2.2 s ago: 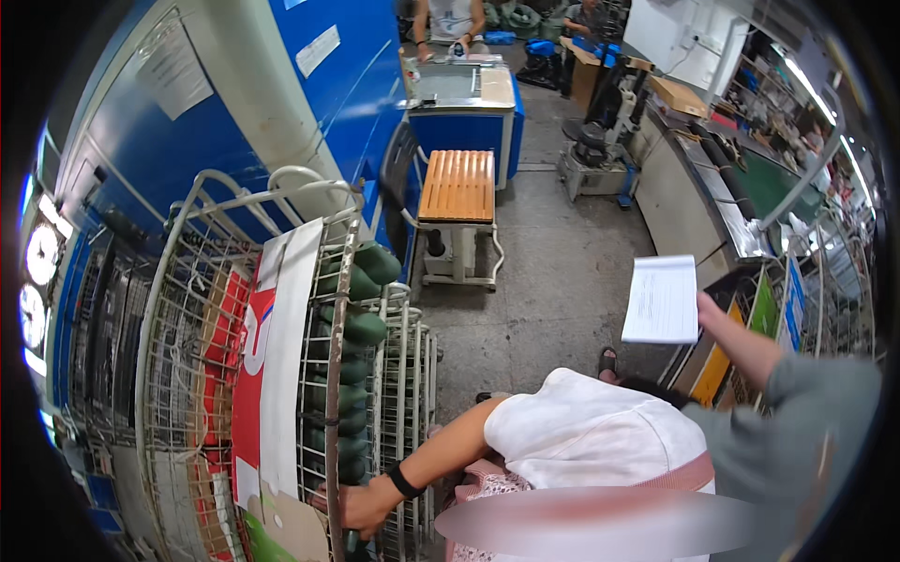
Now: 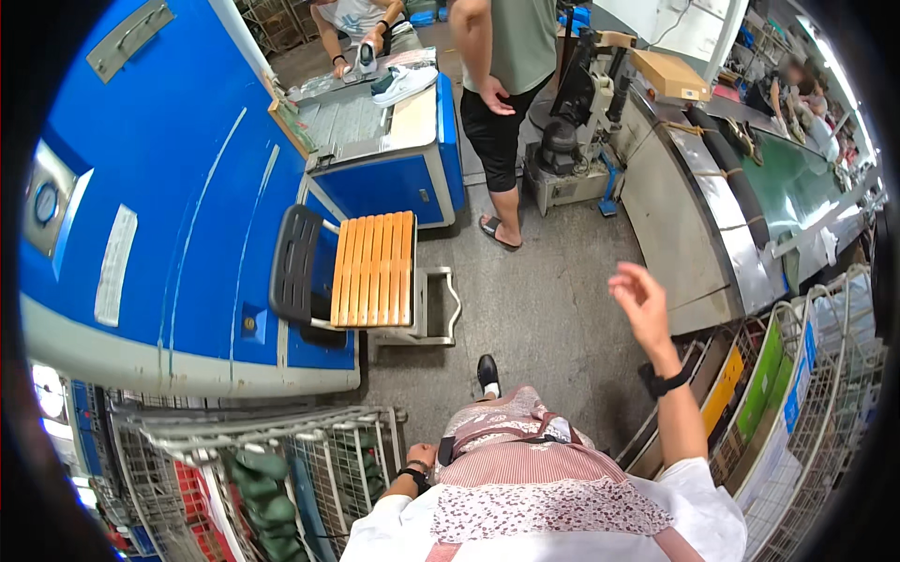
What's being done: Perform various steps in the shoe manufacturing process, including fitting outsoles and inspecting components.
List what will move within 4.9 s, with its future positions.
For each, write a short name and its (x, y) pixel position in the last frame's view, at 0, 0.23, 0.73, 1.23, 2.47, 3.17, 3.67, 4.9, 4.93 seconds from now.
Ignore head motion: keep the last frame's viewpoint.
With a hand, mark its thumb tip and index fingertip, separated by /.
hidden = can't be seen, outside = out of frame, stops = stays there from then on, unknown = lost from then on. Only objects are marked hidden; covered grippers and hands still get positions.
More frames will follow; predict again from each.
white sneaker: (406, 86) (406, 86) (406, 86) (406, 86) (407, 106) (557, 105) (681, 127) (712, 147) (712, 147)
green shoe last: (382, 83) (382, 83) (382, 83) (382, 83) hidden (541, 66) (678, 86) hidden hidden
left hand: (437, 446)/(433, 454) (431, 370)/(429, 378) (461, 208)/(451, 209) (416, 83)/(387, 95) (369, 106)/(369, 111) (536, 84)/(530, 86) (678, 114)/(673, 112) (778, 57)/(793, 46) (780, 58)/(795, 48)
right hand: (617, 289)/(619, 268) (591, 309)/(593, 299) (582, 234)/(580, 228) (587, 186)/(588, 187) (571, 184)/(574, 186) (595, 113)/(601, 115) (711, 119)/(722, 114) (783, 78)/(782, 63) (783, 78)/(782, 62)

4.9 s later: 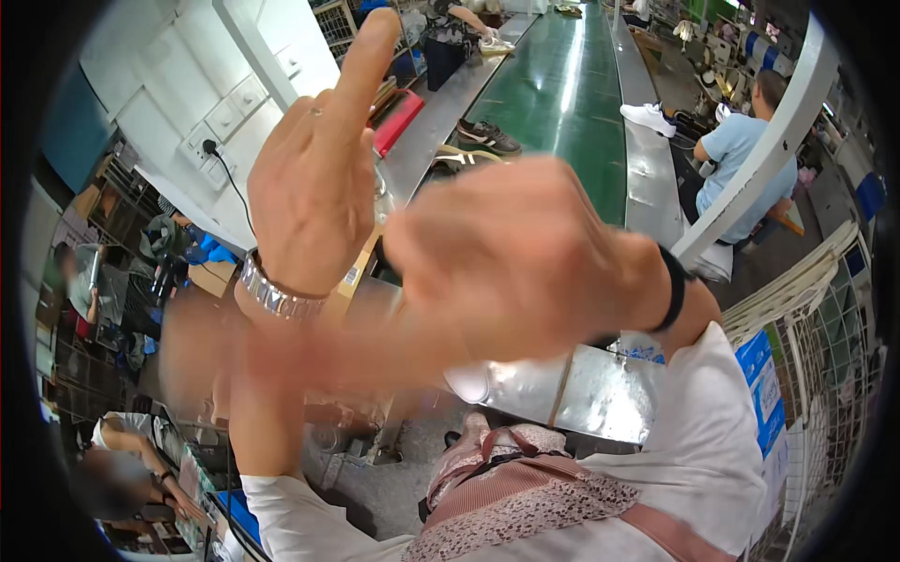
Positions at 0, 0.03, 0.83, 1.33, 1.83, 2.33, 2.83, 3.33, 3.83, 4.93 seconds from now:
white sneaker: (468, 382) (468, 382) (468, 382) (468, 382) (468, 382) (519, 278) (559, 242) (508, 282) (367, 334) (181, 506)
left hand: (369, 139)/(367, 20) (376, 135)/(378, 16) (472, 372)/(466, 331) (478, 370)/(471, 330) (471, 364)/(465, 325) (456, 352)/(448, 329) (470, 343)/(456, 304) (449, 345)/(437, 320) (450, 355)/(439, 355) (311, 412)/(296, 404)
right hand: (444, 285)/(384, 258) (447, 278)/(381, 246) (480, 373)/(460, 335) (480, 369)/(459, 336) (478, 368)/(457, 335) (489, 215)/(497, 180) (476, 349)/(455, 311) (490, 354)/(474, 328) (507, 341)/(494, 347) (297, 407)/(274, 361)

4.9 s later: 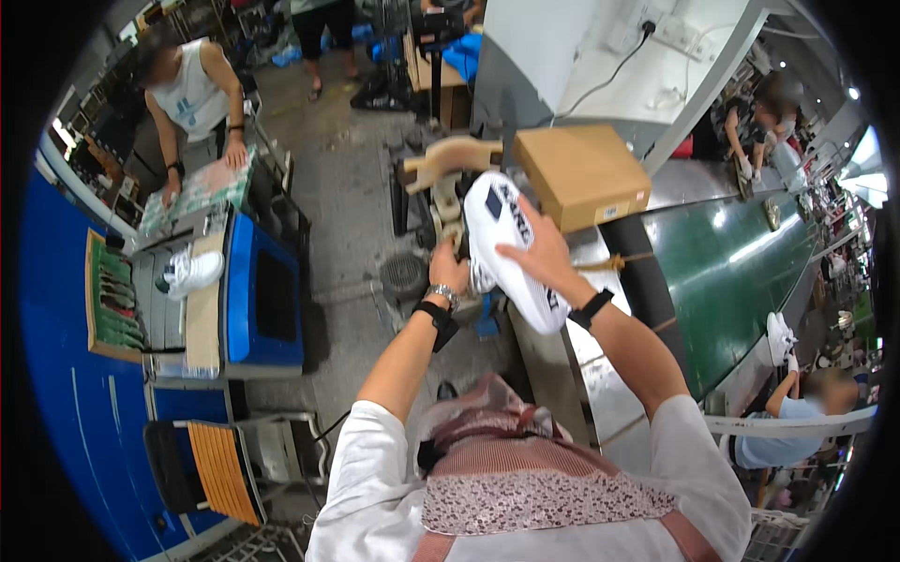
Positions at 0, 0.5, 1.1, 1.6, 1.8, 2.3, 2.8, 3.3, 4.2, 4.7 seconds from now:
white sneaker: (512, 253) (511, 247) (505, 261) (507, 265) (506, 267) (509, 274) (464, 395) (405, 333) (635, 79) (629, 278)
green shoe last: hidden hidden hidden hidden hidden hidden (502, 261) (597, 309) (644, 401) (643, 399)
left hand: (466, 255)/(458, 234) (473, 240)/(463, 229) (485, 318)/(488, 319) (482, 272)/(517, 262) (480, 275)/(510, 265) (482, 289)/(509, 282) (435, 416)/(429, 398) (400, 379)/(391, 336) (624, 198)/(572, 155) (608, 314)/(591, 284)
right hand: (505, 249)/(529, 196) (496, 251)/(512, 193) (493, 268)/(518, 209) (492, 274)/(521, 216) (490, 277)/(523, 223) (498, 293)/(540, 238) (533, 261)/(493, 266) (579, 345)/(568, 286) (619, 429)/(648, 414) (620, 428)/(648, 413)

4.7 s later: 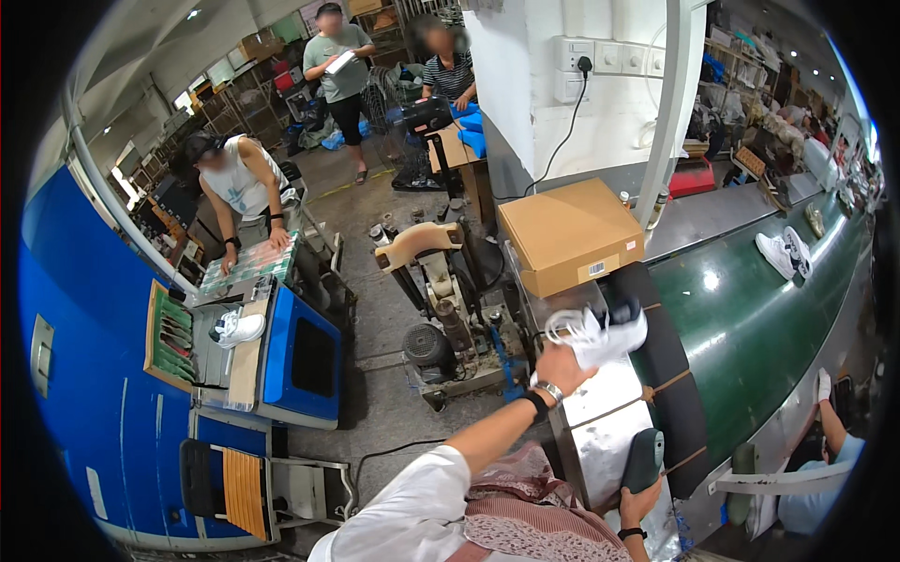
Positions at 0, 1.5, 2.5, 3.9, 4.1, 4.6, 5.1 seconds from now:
white sneaker: (599, 334) (598, 404) stops
white sneaker: (239, 329) (239, 329) (251, 326) (454, 385) (469, 363) (480, 321) (450, 325)
green shoe last: (217, 333) (217, 333) (218, 331) (417, 345) (447, 320) hidden hidden
left hand: (589, 374)/(572, 344) (258, 277)/(247, 250) (249, 321)/(235, 317) (416, 393)/(407, 380) (444, 362)/(440, 353) (463, 331)/(476, 335) (469, 366)/(492, 377)
right hand: (627, 492)/(661, 474) (425, 370)/(431, 329) (478, 424)/(489, 406) (491, 363)/(455, 361) (488, 344)/(496, 329) (449, 316)/(488, 268) (444, 335)/(470, 277)

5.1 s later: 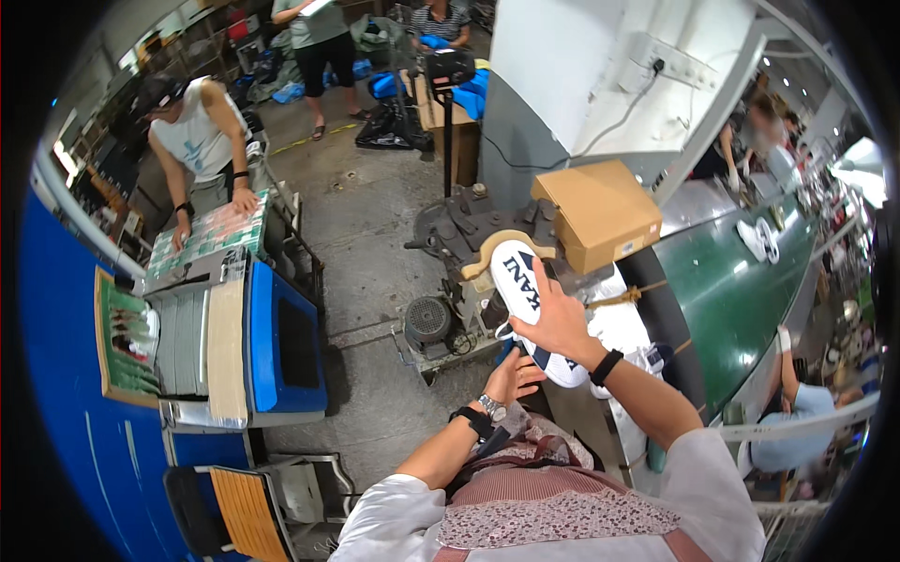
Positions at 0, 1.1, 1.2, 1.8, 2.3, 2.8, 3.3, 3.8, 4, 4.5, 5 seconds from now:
white sneaker: (640, 362) (640, 362) (640, 362) (640, 362) (640, 362) (714, 332) (749, 351) (749, 351) (749, 351) hidden hidden
white sneaker: (534, 312) (483, 433) (475, 442) (585, 398) (626, 389) (702, 368) (735, 367) (735, 367) (735, 367) hidden hidden
green shoe last: (655, 454) (655, 454) (655, 454) (655, 454) (655, 454) (655, 454) (659, 470) (651, 478) (655, 515) (715, 560) (721, 530)
green shoe last: hidden (503, 313) (490, 318) (684, 373) (669, 450) (661, 452) (674, 447) (669, 455) (703, 494) (744, 545) hidden
left hand: (518, 348)/(538, 357) (465, 431)/(479, 418) (446, 445)/(462, 429) (570, 403)/(567, 391) (618, 391)/(614, 358) (683, 365)/(695, 341) (689, 419)/(691, 406) (648, 457)/(646, 451) (679, 492)/(688, 484) (721, 541)/(744, 535) (691, 518)/(699, 511)
right hand: (518, 321)/(546, 258) (523, 331)/(520, 311) (498, 336)/(497, 311) (674, 404)/(717, 387) (659, 435)/(680, 425) (651, 416)/(662, 414) (645, 471)/(657, 469) (637, 473)/(640, 481) (650, 518)/(651, 515) (717, 561)/outside (698, 532)/(709, 539)

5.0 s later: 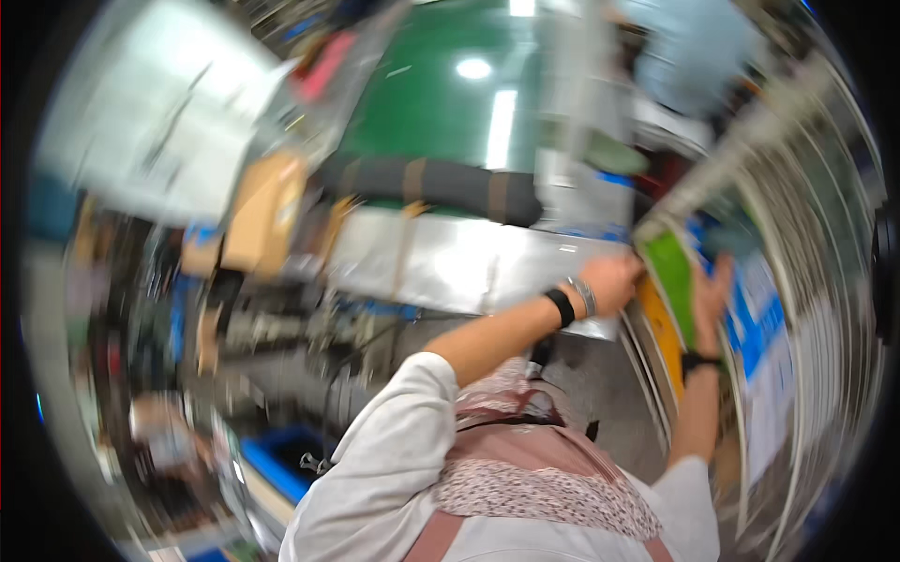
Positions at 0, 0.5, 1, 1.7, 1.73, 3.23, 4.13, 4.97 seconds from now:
white sneaker: hidden (260, 528) (260, 528) (260, 528) (260, 528) (260, 528) (259, 474) (293, 394)
green shoe last: hidden hidden (264, 541) (264, 541) (264, 541) (264, 541) hidden (303, 370)
left hand: (630, 288)/(635, 268) (409, 483)/(412, 487) (462, 488)/(468, 488) (377, 498)/(381, 497) (379, 497)/(383, 496) (312, 510)/(317, 510) (249, 484)/(249, 489) (282, 408)/(276, 410)
right hand: (698, 264)/(727, 254) (546, 259)/(549, 232) (354, 429)/(338, 419) (309, 448)/(305, 444) (308, 448)/(303, 445) (309, 478)/(304, 468) (359, 465)/(357, 449) (293, 363)/(292, 378)

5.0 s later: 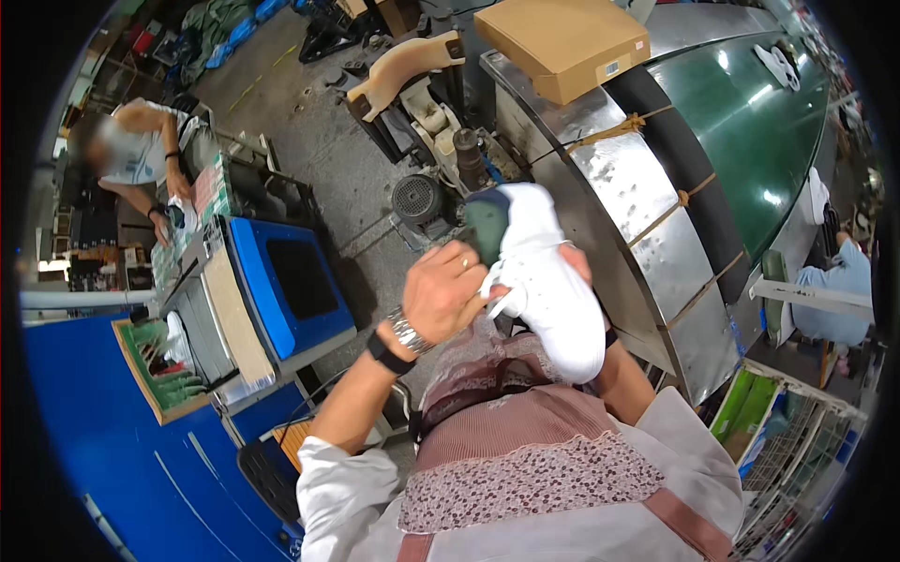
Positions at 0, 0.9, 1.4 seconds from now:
white sneaker: (544, 285) (484, 166) (498, 174)
left hand: (495, 286)/(474, 278) (493, 190)/(492, 173) (449, 180)/(488, 170)
right hand: (561, 241)/(510, 244) (472, 161)/(483, 84) (473, 183)/(503, 104)

